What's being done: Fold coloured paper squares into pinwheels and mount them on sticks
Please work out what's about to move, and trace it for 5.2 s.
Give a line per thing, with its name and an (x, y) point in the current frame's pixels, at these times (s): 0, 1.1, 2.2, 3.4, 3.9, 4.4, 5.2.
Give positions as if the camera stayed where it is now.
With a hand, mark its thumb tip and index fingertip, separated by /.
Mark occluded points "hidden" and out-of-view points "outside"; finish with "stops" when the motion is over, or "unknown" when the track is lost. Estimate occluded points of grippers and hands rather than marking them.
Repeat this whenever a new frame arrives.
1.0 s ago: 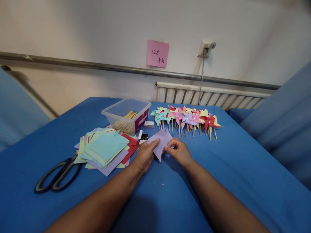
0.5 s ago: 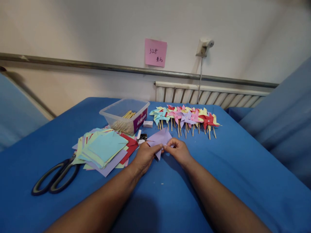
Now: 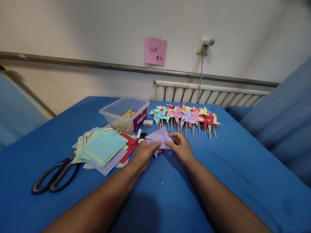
right hand: (165, 142)/(169, 138) (168, 140)/(170, 136) (163, 146)/(164, 147) (164, 146)/(167, 150) stops

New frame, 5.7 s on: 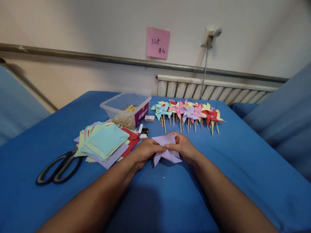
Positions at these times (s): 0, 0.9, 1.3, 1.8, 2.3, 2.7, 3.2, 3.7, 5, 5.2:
purple paper pinwheel: (166, 148) (168, 138) (164, 137) (160, 136) (162, 138) (162, 139) (162, 139) (163, 138) (166, 142) (167, 139)
left hand: (166, 151)/(166, 150) (167, 140)/(166, 138) (163, 138)/(162, 134) (159, 137)/(159, 132) (162, 138)/(162, 134) (164, 140)/(163, 137) (164, 139)/(163, 138) (164, 140)/(163, 138) (166, 144)/(164, 144) (168, 141)/(167, 139)
right hand: (166, 146)/(167, 138) (168, 135)/(172, 132) (168, 138)/(173, 129) (164, 145)/(163, 141) (168, 141)/(169, 143) (167, 143)/(168, 145) (167, 140)/(168, 143) (168, 140)/(168, 143) (166, 141)/(169, 134) (168, 136)/(173, 132)

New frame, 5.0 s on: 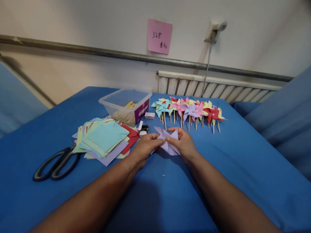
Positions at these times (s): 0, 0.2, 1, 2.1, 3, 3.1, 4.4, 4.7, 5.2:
purple paper pinwheel: (167, 140) (168, 136) (159, 134) (162, 136) (164, 138) (164, 137) (133, 117) stops
left hand: (167, 141)/(164, 142) (168, 139)/(167, 137) (158, 134)/(159, 129) (164, 137)/(162, 136) (165, 139)/(163, 136) (163, 136)/(163, 135) (134, 119)/(131, 117) stops
right hand: (166, 138)/(169, 131) (169, 134)/(173, 129) (167, 142)/(167, 131) (169, 138)/(169, 141) (166, 138)/(169, 131) (167, 137)/(170, 131) (148, 132)/(147, 132) (144, 133)/(145, 130) (142, 132)/(142, 127)

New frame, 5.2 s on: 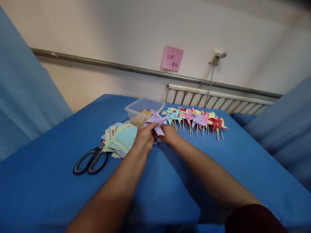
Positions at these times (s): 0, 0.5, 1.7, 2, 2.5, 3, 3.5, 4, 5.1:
purple paper pinwheel: (157, 122) (164, 125) (170, 129) (171, 129) (172, 130) (173, 130) (177, 135) stops
left hand: (160, 123)/(155, 119) (167, 126)/(164, 124) (172, 130)/(169, 127) (172, 130)/(169, 128) (174, 131)/(170, 129) (174, 132)/(170, 130) (177, 136)/(173, 137) (182, 139)/(178, 138) (182, 139)/(178, 138)
right hand: (159, 134)/(158, 130) (175, 148)/(173, 148) (179, 145)/(178, 146) (178, 145)/(177, 147) (177, 144)/(178, 147) (179, 144)/(178, 147) (186, 142)/(183, 141) stops

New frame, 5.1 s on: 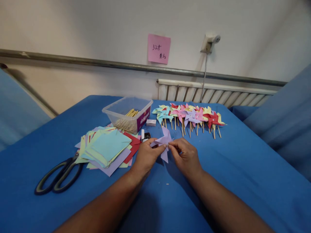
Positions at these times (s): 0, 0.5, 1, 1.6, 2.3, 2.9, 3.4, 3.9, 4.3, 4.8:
purple paper pinwheel: (165, 142) (165, 141) (166, 142) (167, 141) (167, 144) (170, 145) (169, 145) (175, 137) (163, 136) (159, 138)
left hand: (168, 145)/(164, 144) (168, 145)/(164, 145) (168, 145)/(164, 145) (167, 146)/(165, 146) (166, 149)/(168, 147) (172, 147)/(168, 144) (171, 146)/(166, 146) (172, 147)/(168, 142) (168, 144)/(166, 139) (162, 141)/(161, 142)
right hand: (172, 147)/(168, 147) (171, 147)/(167, 148) (172, 147)/(168, 147) (172, 147)/(169, 149) (172, 146)/(173, 144) (171, 145)/(172, 148) (170, 146)/(170, 146) (178, 142)/(176, 141) (168, 149)/(164, 139) (165, 157)/(160, 150)

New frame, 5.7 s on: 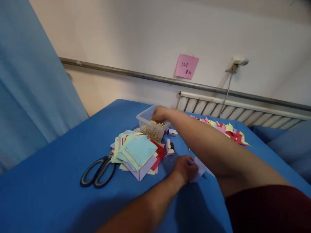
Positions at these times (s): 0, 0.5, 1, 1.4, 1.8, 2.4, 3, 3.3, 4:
purple paper pinwheel: hidden hidden (197, 169) (191, 153) (192, 151) stops
wooden stick: hidden hidden hidden (205, 145) (198, 157) (201, 170) stops

